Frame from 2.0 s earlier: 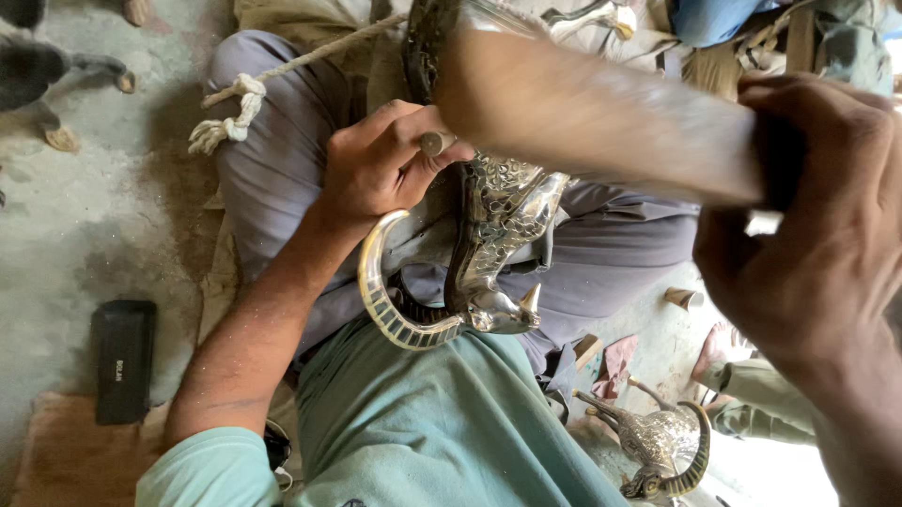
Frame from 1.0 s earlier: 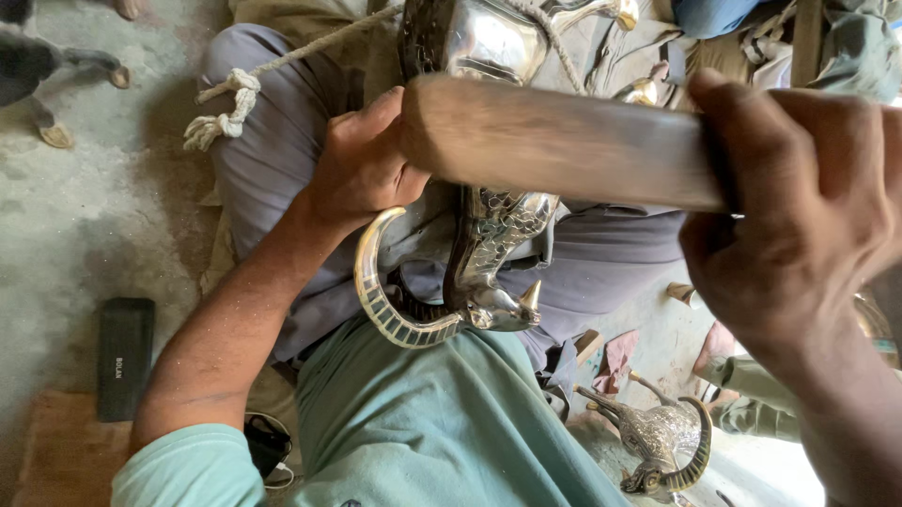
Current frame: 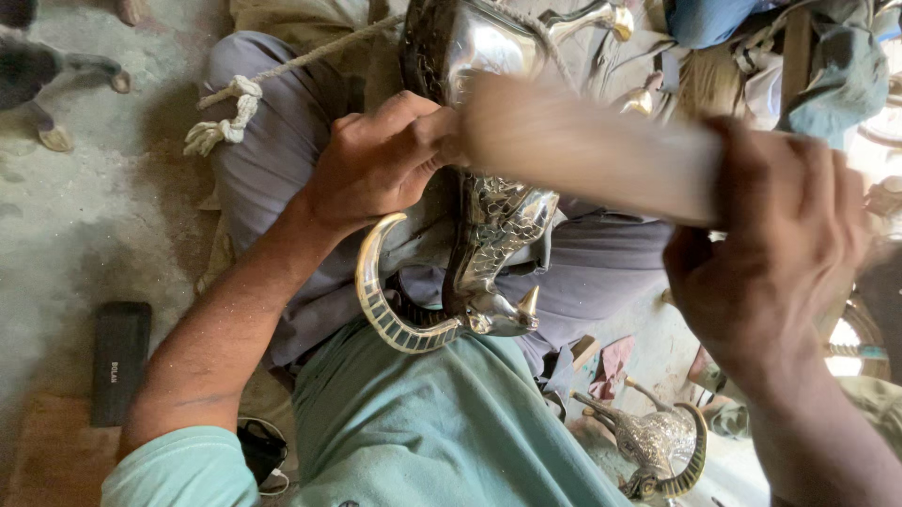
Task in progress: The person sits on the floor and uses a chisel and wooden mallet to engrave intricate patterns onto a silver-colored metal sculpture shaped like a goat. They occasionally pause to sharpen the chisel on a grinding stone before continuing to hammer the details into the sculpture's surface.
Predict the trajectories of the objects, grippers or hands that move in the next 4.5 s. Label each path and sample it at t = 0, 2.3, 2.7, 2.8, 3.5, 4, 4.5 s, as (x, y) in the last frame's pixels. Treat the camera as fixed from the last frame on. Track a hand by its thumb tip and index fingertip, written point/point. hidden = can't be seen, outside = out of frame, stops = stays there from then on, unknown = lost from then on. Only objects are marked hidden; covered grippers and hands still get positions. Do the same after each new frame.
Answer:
flat wooden mallet: (613, 158) (488, 330) stops
small metal chisel: hidden hidden hidden hidden (200, 213) (267, 256) (301, 281)
grey sharpening stone: hidden hidden hidden hidden (715, 160) (564, 203) (568, 214)
right hand: (724, 183)/(732, 129) (472, 331)/(487, 311) (626, 201)/(650, 192) (660, 156)/(689, 147) (705, 167)/(708, 158) (577, 230)/(601, 204) (554, 235)/(590, 196)

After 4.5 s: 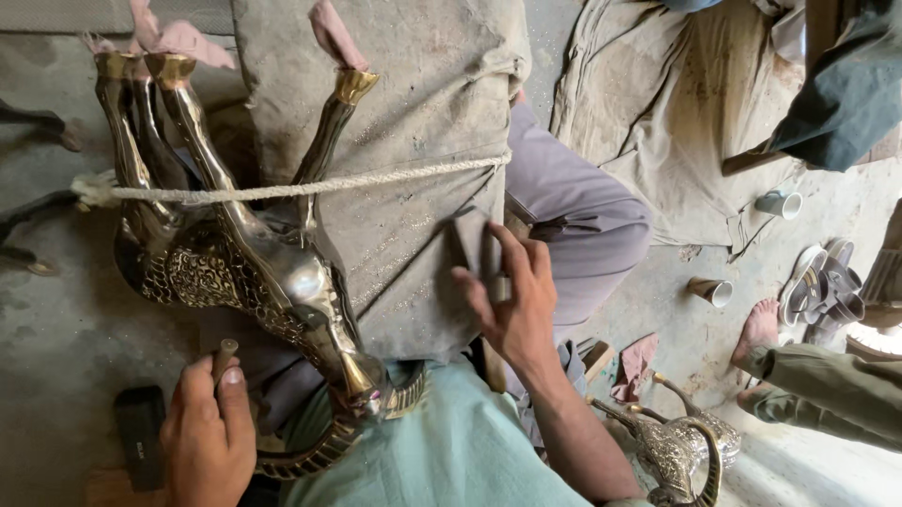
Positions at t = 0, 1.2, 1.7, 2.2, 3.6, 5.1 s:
small metal chisel: (223, 361) (504, 315) (504, 316) (508, 310) (508, 288) (512, 300)
grey sharpening stone: (476, 246) (488, 274) (494, 279) (495, 273) (488, 273) (493, 282)
left hand: (232, 371)/(220, 359) (448, 238)/(490, 217) (460, 249)/(479, 239) (469, 250)/(485, 235) (482, 246)/(500, 237) (480, 250)/(496, 236)
right hand: (465, 273)/(497, 223) (503, 329)/(515, 307) (509, 339)/(510, 313) (512, 326)/(521, 306) (512, 303)/(511, 290) (517, 300)/(516, 288)

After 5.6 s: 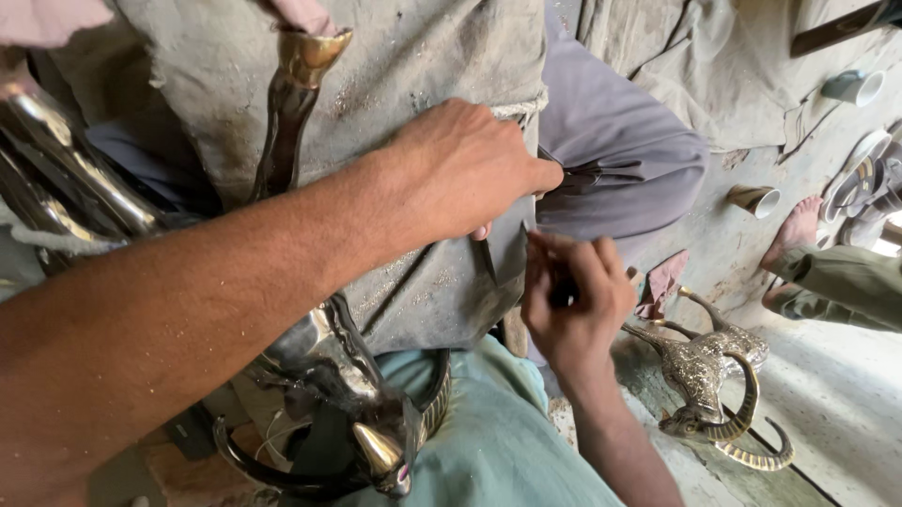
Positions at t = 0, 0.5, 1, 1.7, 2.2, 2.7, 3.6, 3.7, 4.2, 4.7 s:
small metal chisel: (533, 237) (533, 278) (529, 231) (528, 234) (523, 263) (529, 233) (532, 242) (528, 209) (526, 261) (532, 286)
left hand: (504, 198)/(518, 185) (500, 202)/(519, 186) (493, 197)/(522, 174) (489, 193)/(519, 172) (497, 195)/(519, 171) (495, 199)/(521, 174) (493, 195)/(521, 170) (499, 193)/(525, 167) (499, 188)/(528, 161) (488, 190)/(522, 169)
right hand: (543, 270)/(544, 253) (543, 274)/(541, 261) (537, 262)/(535, 246) (537, 264)/(535, 251) (531, 259)/(531, 247) (535, 262)/(534, 246) (536, 249)/(538, 238) (537, 246)/(537, 234) (535, 247)/(536, 235) (521, 295)/(537, 270)

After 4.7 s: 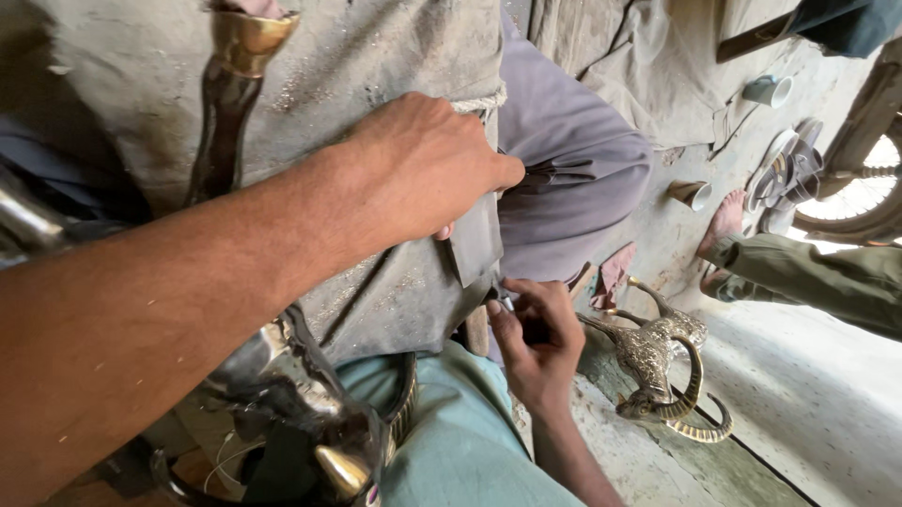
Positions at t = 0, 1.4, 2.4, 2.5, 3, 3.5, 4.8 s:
small metal chisel: (503, 297) (499, 273) (494, 268) (499, 234) (499, 256) (501, 240) (507, 272)
left hand: (453, 202)/(487, 180) (474, 201)/(488, 182) (480, 188)/(493, 177) (479, 191)/(498, 175) (485, 192)/(497, 178) (482, 195)/(493, 176) (475, 189)/(493, 180)
right hand: (493, 306)/(508, 280) (508, 258)/(505, 249) (503, 255)/(502, 247) (505, 256)/(502, 246) (505, 253)/(504, 244) (509, 253)/(506, 245) (500, 285)/(508, 261)

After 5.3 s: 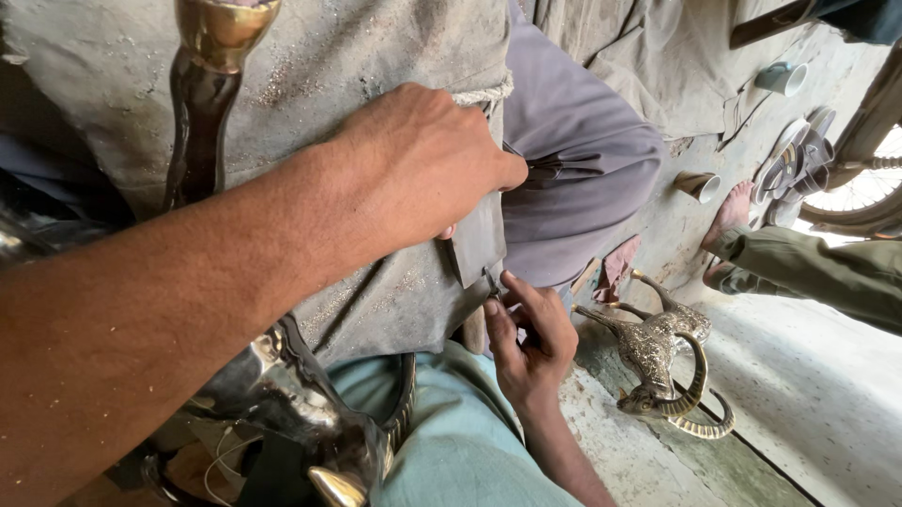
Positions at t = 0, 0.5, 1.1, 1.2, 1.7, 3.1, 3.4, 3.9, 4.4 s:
small metal chisel: (495, 287) (494, 281) (493, 252) (493, 266) (498, 219) (496, 248) (497, 225) (497, 266) (502, 220)
grey sharpening stone: (478, 239) (481, 234) (483, 217) stops
left hand: (455, 203)/(488, 178) (458, 198)/(490, 175) (478, 190)/(502, 170) (481, 187)/(504, 171) (483, 192)/(509, 178) (488, 186)/(504, 174) (483, 190)/(506, 171) (487, 186)/(506, 176) (487, 184)/(501, 180)
right hand: (491, 306)/(508, 277) (507, 297)/(507, 278) (510, 261)/(506, 247) (508, 263)/(505, 248) (508, 255)/(509, 243) (507, 254)/(507, 244) (506, 256)/(508, 248) stops

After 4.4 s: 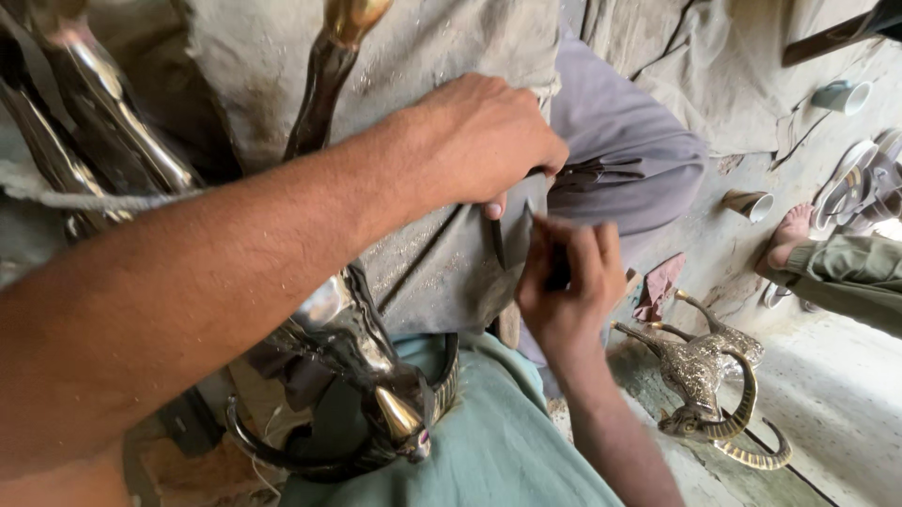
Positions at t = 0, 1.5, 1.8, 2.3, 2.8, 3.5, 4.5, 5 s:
silver metal goat sculpture: (317, 310) (317, 310) (317, 310) (317, 310) (317, 310) (317, 310) (214, 311) (371, 296)
small metal chisel: (534, 217) (527, 271) (525, 218) (607, 309) (605, 337) outside outside outside
grey sharpening stone: (521, 218) (518, 222) (510, 217) (567, 249) (657, 300) (562, 244) hidden hidden
left hand: (522, 182)/(534, 179) (514, 190)/(538, 173) (494, 210)/(552, 160) (615, 335)/(631, 300) (642, 379)/(647, 336) (18, 433)/(21, 400) outside outside
right hand: (541, 256)/(542, 247) (535, 259)/(538, 250) (527, 242)/(542, 222) (562, 334)/(564, 304) (575, 345)/(592, 320) (553, 263)/(597, 224) (433, 416)/(440, 334) (571, 335)/(561, 306)

